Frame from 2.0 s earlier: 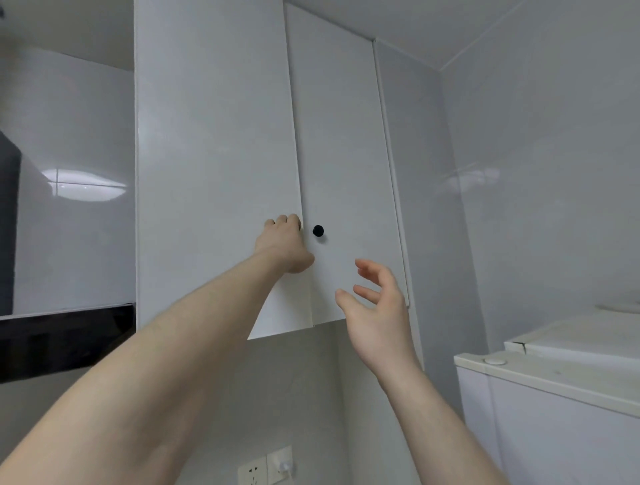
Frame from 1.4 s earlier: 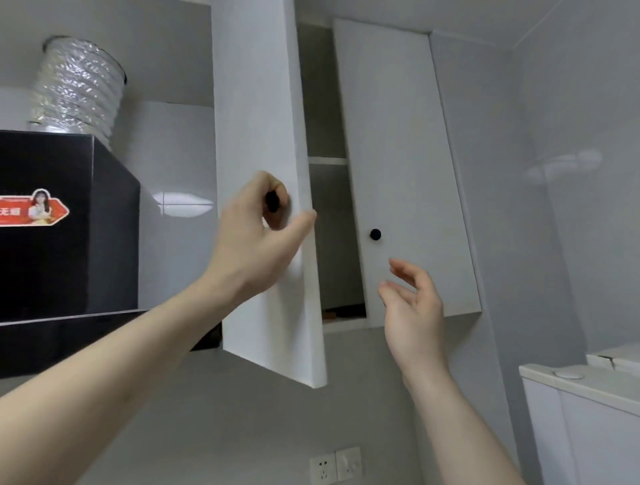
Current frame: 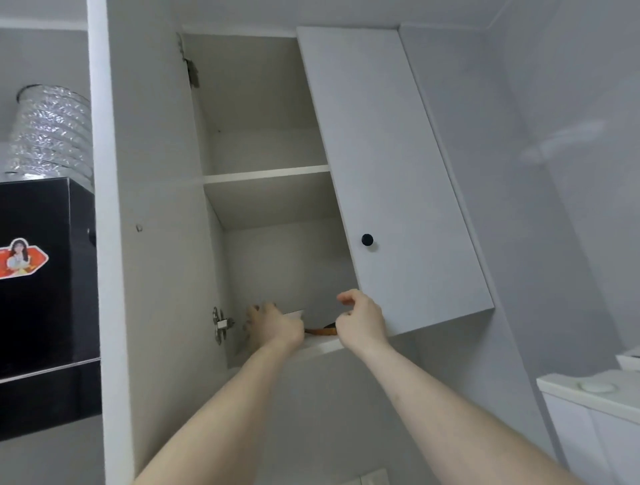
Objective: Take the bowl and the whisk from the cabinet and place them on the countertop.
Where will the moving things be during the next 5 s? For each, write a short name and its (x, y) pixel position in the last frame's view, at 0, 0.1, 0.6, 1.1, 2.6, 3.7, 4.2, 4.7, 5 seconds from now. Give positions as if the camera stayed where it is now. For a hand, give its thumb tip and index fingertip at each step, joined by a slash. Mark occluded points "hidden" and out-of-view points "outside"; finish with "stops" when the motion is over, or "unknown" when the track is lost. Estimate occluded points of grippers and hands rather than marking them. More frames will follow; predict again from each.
white ceramic bowl: (289, 323) (289, 322) (288, 322) (287, 319) (304, 350) hidden hidden hidden hidden
wire whisk with orange handle: (312, 331) (312, 331) (310, 330) (310, 327) (354, 296) hidden hidden hidden hidden
left hand: (294, 319)/(274, 309) (287, 321)/(272, 312) (296, 324)/(277, 319) (289, 324)/(275, 319) (308, 387)/(291, 376) unknown
right hand: (350, 317)/(339, 296) (344, 318)/(337, 297) (325, 326)/(322, 316) (331, 324)/(327, 320) (373, 337)/(364, 337) unknown

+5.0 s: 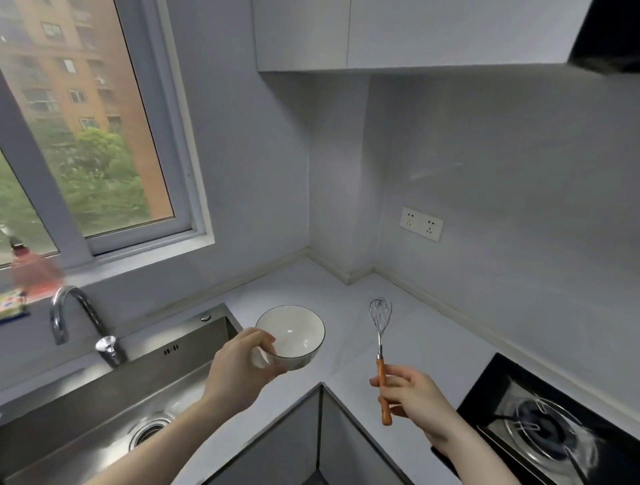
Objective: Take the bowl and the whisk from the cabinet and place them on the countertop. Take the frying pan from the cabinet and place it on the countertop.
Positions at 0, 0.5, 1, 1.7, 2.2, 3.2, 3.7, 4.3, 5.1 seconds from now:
white ceramic bowl: (290, 336) (302, 304) (294, 282) (301, 264) (302, 261) (301, 253) hidden hidden hidden
wire whisk with orange handle: (381, 355) (376, 326) (357, 312) (340, 303) (336, 299) (324, 297) (324, 297) hidden hidden
left hand: (291, 371)/(271, 361) (303, 331)/(292, 324) (295, 306)/(289, 302) (303, 287)/(298, 285) (299, 286)/(301, 284) (320, 300)/(329, 293) (457, 387)/(477, 386) unknown
right hand: (386, 397)/(378, 377) (380, 351)/(376, 344) (354, 326)/(356, 321) (334, 312)/(340, 309) (326, 308)/(331, 303) (358, 309)/(365, 300) (529, 467)/(552, 436) unknown

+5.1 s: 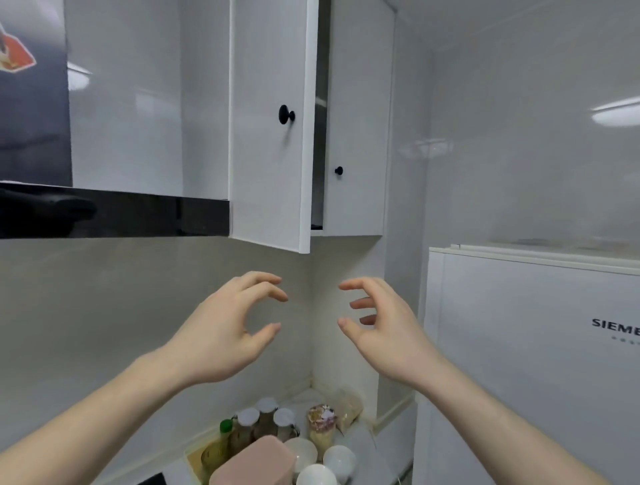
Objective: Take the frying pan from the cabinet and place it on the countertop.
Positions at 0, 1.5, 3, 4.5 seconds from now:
flat black frying pan with two handles: hidden (298, 222) (292, 222) (317, 171)
left hand: (281, 325)/(287, 302) (270, 214)/(265, 209) (268, 214)/(265, 214) (291, 227)/(287, 224)
right hand: (342, 314)/(340, 285) (310, 219)/(302, 209) (304, 220)/(300, 215) (333, 163)/(327, 163)

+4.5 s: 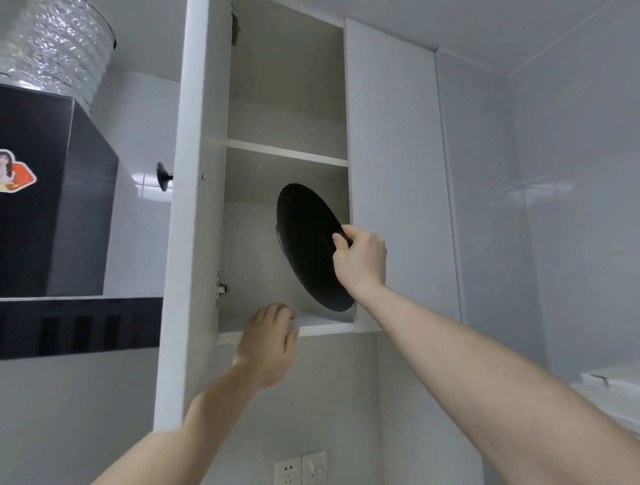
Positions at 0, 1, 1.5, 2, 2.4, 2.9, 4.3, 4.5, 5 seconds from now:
white cabinet door with black knob: (198, 180) (206, 116) (238, 118) (278, 164) (275, 193) (264, 210) (178, 293) (178, 293) hidden
flat black frying pan with two handles: (316, 247) (405, 300) outside outside outside outside hidden hidden hidden
left hand: (292, 328)/(291, 323) (183, 354)/(169, 234) (214, 334)/(260, 239) (282, 331)/(332, 278) (243, 346)/(289, 303) (255, 345)/(288, 303) unknown
right hand: (339, 234)/(332, 235) (447, 237)/(453, 268) (495, 443)/outside outside/(430, 459) (392, 455)/(398, 466) (340, 442)/(341, 438) unknown

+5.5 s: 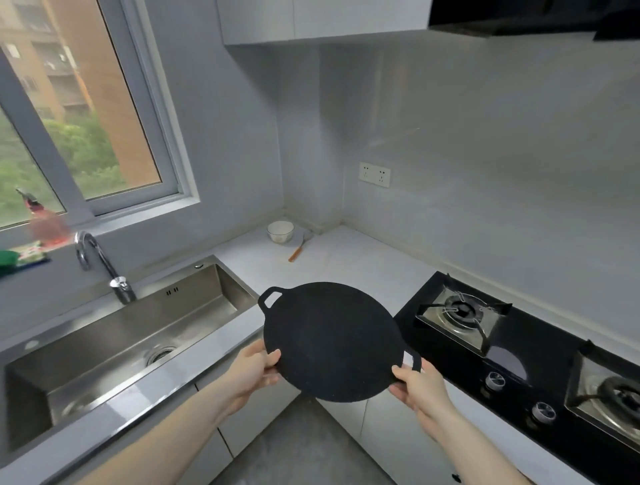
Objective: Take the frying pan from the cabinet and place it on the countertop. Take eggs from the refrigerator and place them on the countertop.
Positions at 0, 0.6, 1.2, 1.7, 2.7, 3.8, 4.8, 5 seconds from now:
flat black frying pan with two handles: (333, 341) (329, 272) (325, 243) (330, 236) (329, 231) (334, 217) hidden hidden
left hand: (277, 354)/(286, 345) (286, 297)/(287, 297) (294, 271)/(298, 269) (304, 261)/(304, 262) (309, 257)/(303, 253) (412, 274)/(427, 263) outside unknown
right hand: (396, 373)/(397, 357) (375, 297)/(375, 295) (365, 279)/(364, 277) (367, 272)/(370, 269) (358, 268)/(360, 266) (435, 287)/(451, 275) unknown

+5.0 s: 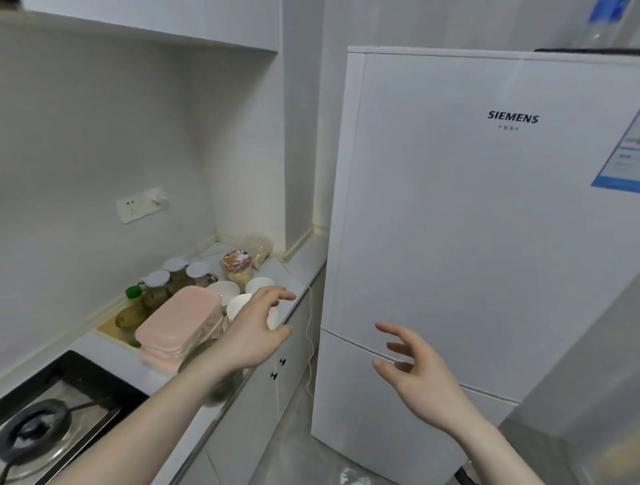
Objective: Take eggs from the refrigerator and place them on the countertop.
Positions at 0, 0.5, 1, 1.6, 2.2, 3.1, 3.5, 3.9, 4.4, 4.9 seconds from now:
white refrigerator door: (470, 220) (470, 220) (463, 209) (467, 218) (471, 243) outside stops
brown egg: hidden hidden hidden hidden hidden (525, 322) (525, 322) (525, 322) (525, 322) (560, 345)
left hand: (287, 327)/(295, 298) (354, 231)/(328, 205) (346, 210)/(344, 210) (336, 227)/(334, 224) (309, 264)/(318, 284) (330, 295)/(336, 309) (378, 315)/(388, 326) (447, 320)/(457, 328) (530, 326)/(553, 315) (558, 355)/(577, 345)
right hand: (376, 360)/(377, 327) (405, 294)/(404, 270) (403, 277)/(402, 255) (362, 311)/(364, 287) (261, 365)/(267, 337) (348, 403)/(367, 375) (401, 414)/(406, 386) (480, 417)/(483, 398) (538, 398)/(540, 384) (554, 403)/(555, 385)

